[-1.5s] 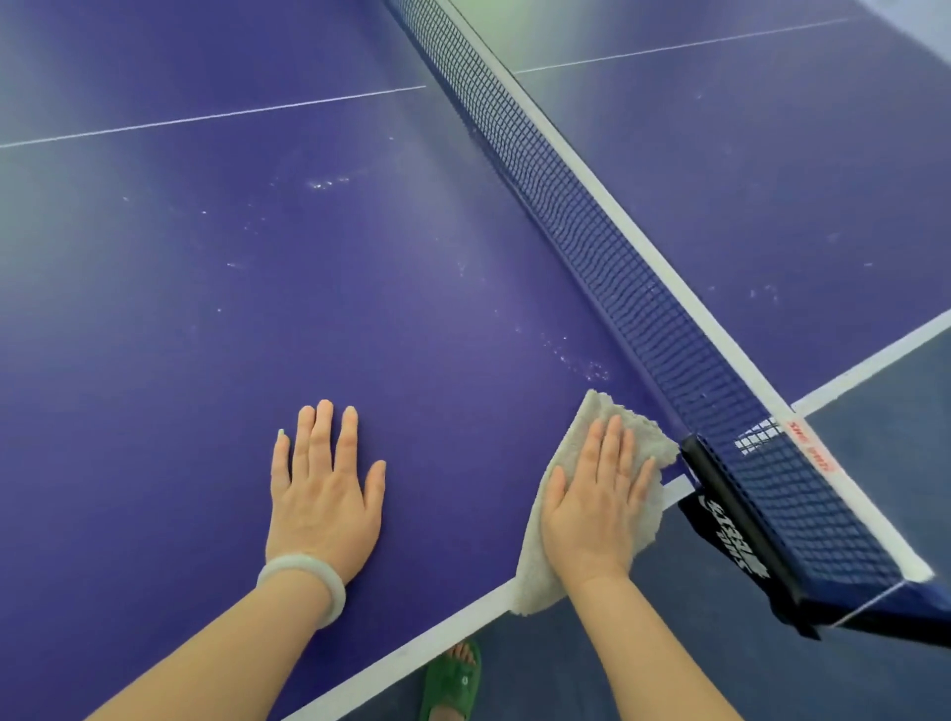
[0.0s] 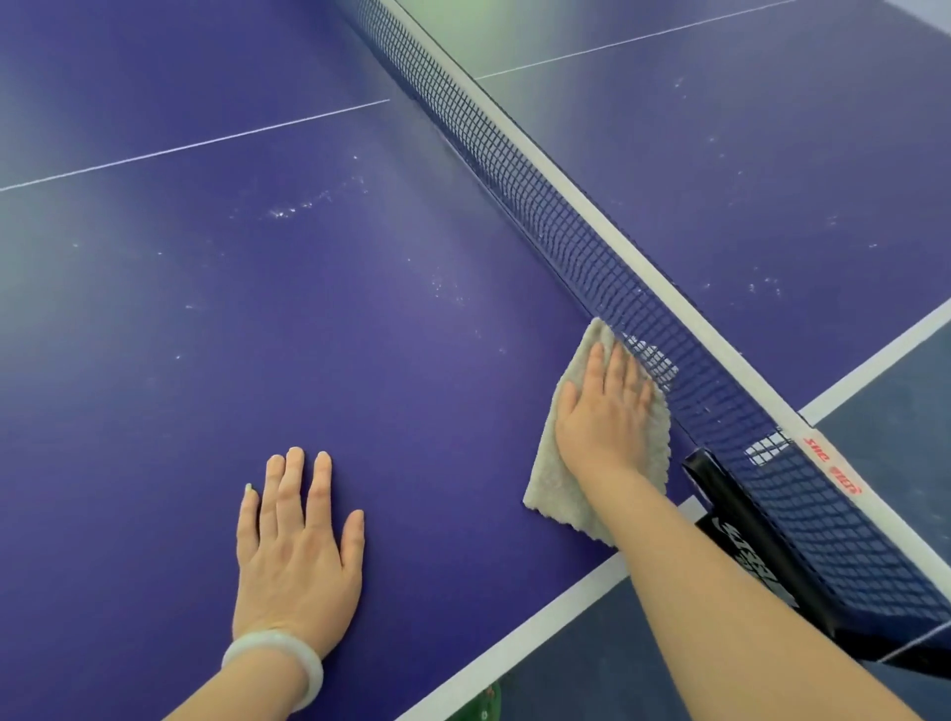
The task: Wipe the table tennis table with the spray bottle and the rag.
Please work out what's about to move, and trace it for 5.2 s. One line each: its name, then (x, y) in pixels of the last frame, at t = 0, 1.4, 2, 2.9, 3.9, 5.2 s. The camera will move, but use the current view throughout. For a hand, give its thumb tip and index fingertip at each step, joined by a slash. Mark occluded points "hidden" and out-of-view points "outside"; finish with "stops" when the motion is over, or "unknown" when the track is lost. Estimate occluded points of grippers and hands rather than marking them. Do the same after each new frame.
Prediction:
gray rag with scalloped edges: (602, 442) (575, 441) (536, 423) (500, 294) (450, 203) (386, 177)
left hand: (349, 514)/(312, 468) (346, 509)/(316, 463) (350, 516)/(319, 469) (344, 330)/(315, 308) (337, 315)/(313, 306) (342, 330)/(316, 305)
right hand: (580, 381)/(615, 343) (546, 395)/(568, 354) (503, 375)/(525, 332) (470, 251)/(486, 214) (419, 168)/(425, 138) (345, 153)/(337, 124)

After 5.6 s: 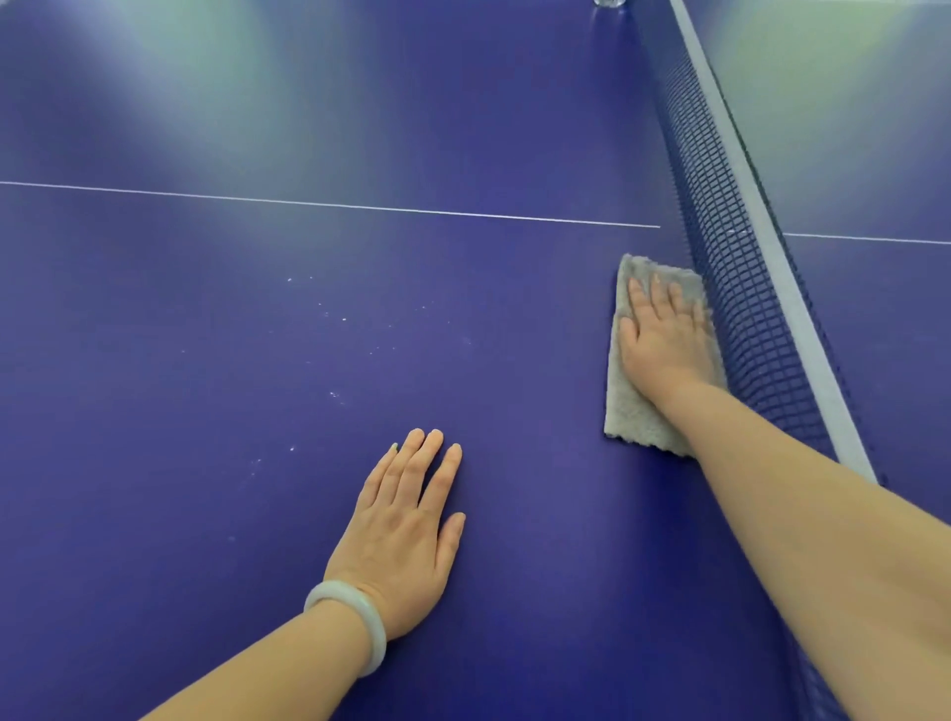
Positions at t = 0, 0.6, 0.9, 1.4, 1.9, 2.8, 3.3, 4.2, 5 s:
gray rag with scalloped edges: (663, 357) (614, 566) (557, 618) (557, 621) (436, 592) outside (330, 669) (187, 579) (308, 528)
left hand: (454, 511)/(448, 453) (455, 511)/(447, 452) (456, 512)/(452, 444) (195, 692)/(193, 611) (167, 682)/(162, 604) (174, 685)/(173, 608) (66, 506)/(27, 468) (56, 498)/(17, 460) (53, 500)/(15, 459)
right hand: (632, 313)/(643, 276) (570, 504)/(594, 446) (510, 553)/(533, 486) (508, 555)/(532, 483) (380, 548)/(381, 479) (325, 694)/(397, 624) (304, 588)/(370, 530) (121, 546)/(138, 477) (266, 478)/(310, 421)

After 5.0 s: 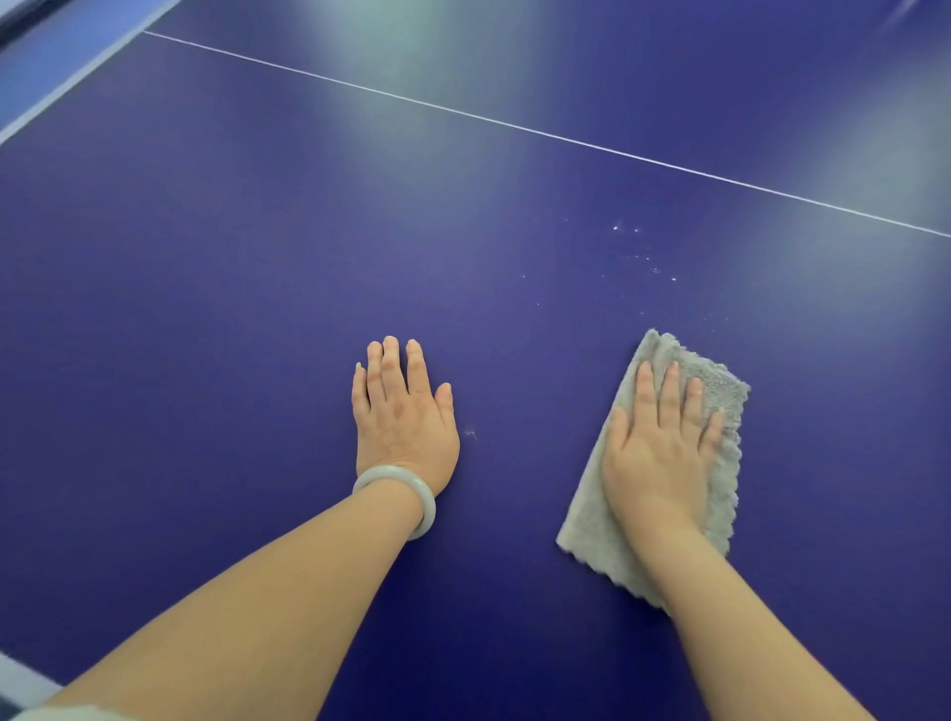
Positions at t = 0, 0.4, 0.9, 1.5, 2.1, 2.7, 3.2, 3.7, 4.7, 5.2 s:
gray rag with scalloped edges: (658, 468) (542, 574) (558, 512) (689, 493) (803, 379) (825, 292) (788, 275) (715, 268) (607, 401) (599, 368)
left hand: (438, 383)/(402, 339) (426, 380)/(405, 336) (385, 416)/(368, 360) (408, 420)/(383, 379) (514, 338)/(462, 303) (507, 346)/(458, 312) (506, 344)/(457, 320) (508, 339)/(460, 314) (509, 338)/(468, 296) (321, 395)/(298, 353)
right hand: (631, 413)/(656, 370) (475, 528)/(478, 463) (508, 461)/(533, 405) (646, 432)/(670, 382) (784, 319)/(822, 289) (810, 240)/(828, 207) (766, 227)/(776, 197) (680, 246)/(647, 219) (583, 348)/(613, 309) (578, 312)/(611, 277)

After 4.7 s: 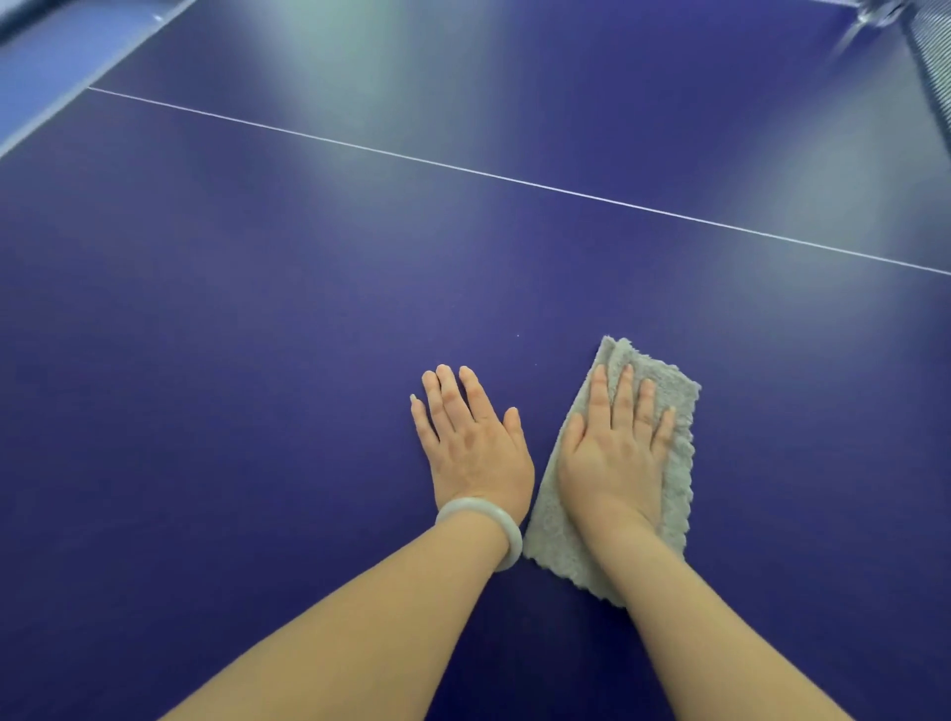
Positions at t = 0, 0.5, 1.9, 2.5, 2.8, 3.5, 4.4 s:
gray rag with scalloped edges: (617, 470) (603, 431) (448, 251) (501, 399) (496, 496) (414, 555) (394, 516)
left hand: (509, 408)/(461, 365) (308, 491)/(278, 440) (261, 458)/(209, 420) (264, 459)/(209, 413) (258, 459)/(203, 409) (37, 562)/(33, 504) (12, 561)/(22, 498)
right hand: (588, 416)/(613, 369) (577, 374)/(606, 334) (405, 225)/(407, 194) (459, 359)/(472, 313) (459, 446)/(469, 391) (378, 489)/(421, 430) (344, 470)/(356, 409)

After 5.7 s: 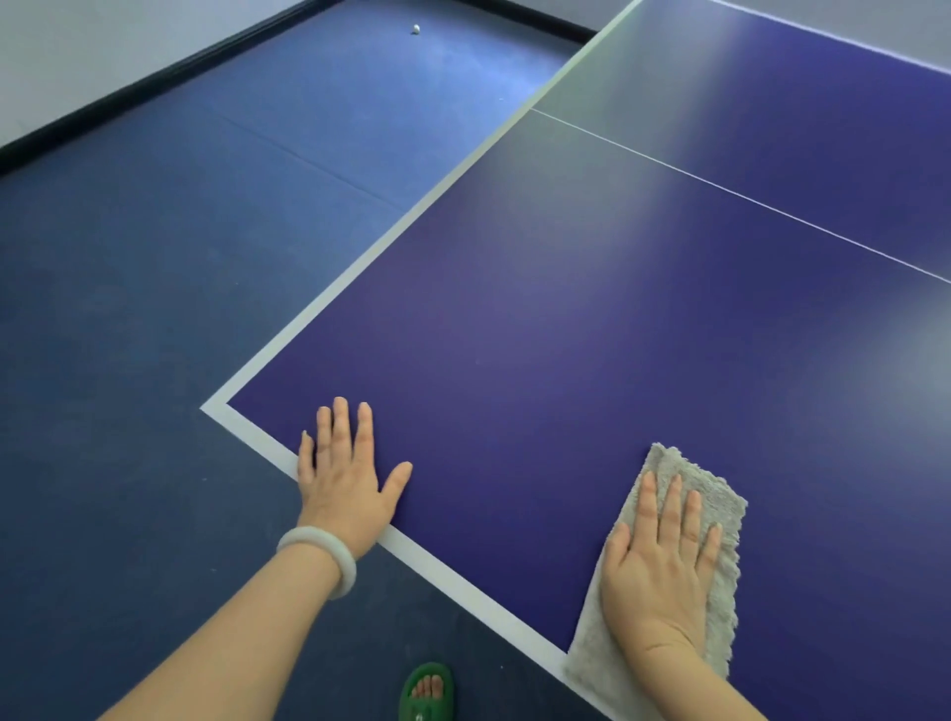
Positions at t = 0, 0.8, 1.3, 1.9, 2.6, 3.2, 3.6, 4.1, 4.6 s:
gray rag with scalloped edges: (661, 595) (613, 637) (538, 602) outside outside hidden hidden hidden hidden
left hand: (400, 455)/(352, 399) (393, 457)/(357, 398) (504, 538)/(478, 461) (624, 654)/(582, 536) outside outside unknown
right hand: (630, 528)/(656, 483) (562, 605)/(555, 535) (474, 595)/(496, 530) outside outside unknown

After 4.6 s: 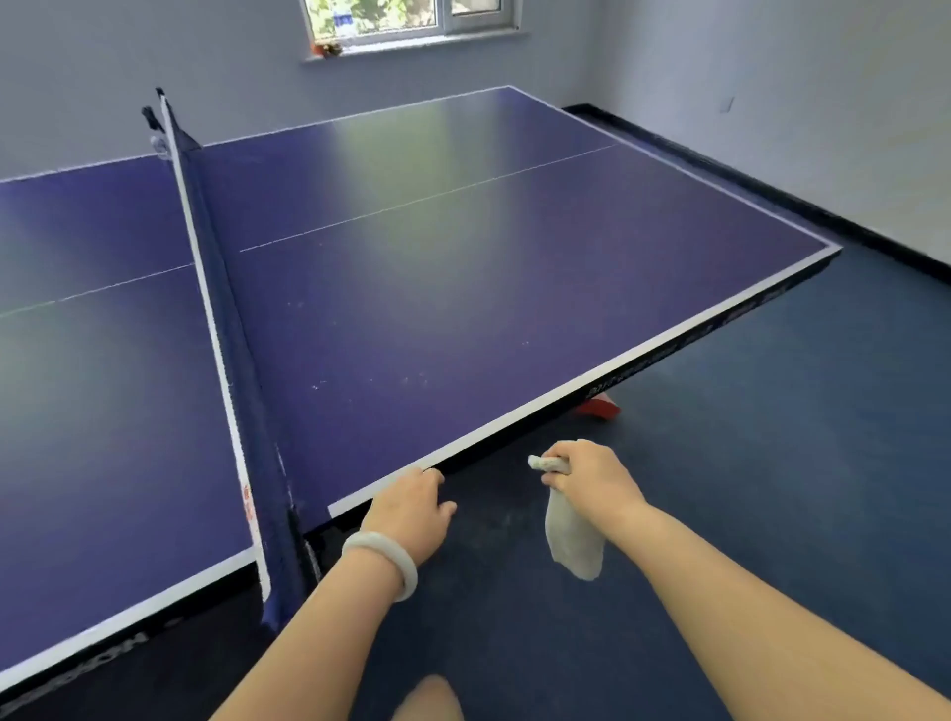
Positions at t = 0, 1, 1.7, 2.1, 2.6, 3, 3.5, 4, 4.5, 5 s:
gray rag with scalloped edges: (572, 520) (358, 420) (354, 437) (373, 454) (330, 469) (341, 485) (352, 480) (386, 443) (376, 444) (376, 396)
left hand: (450, 493)/(440, 472) (328, 469)/(277, 466) (363, 427)/(320, 437) (351, 422)/(311, 433) (317, 437)/(279, 426) (349, 471)/(319, 454) (353, 460)/(320, 451) (370, 412)/(338, 406) (362, 412)/(329, 407) (367, 361)/(341, 350)
right hand: (547, 471)/(543, 470) (332, 436)/(294, 412) (365, 371)/(341, 360) (363, 363)/(346, 361) (362, 365)/(346, 361) (362, 365)/(345, 360) (362, 363)/(344, 359) (371, 333)/(356, 324) stops

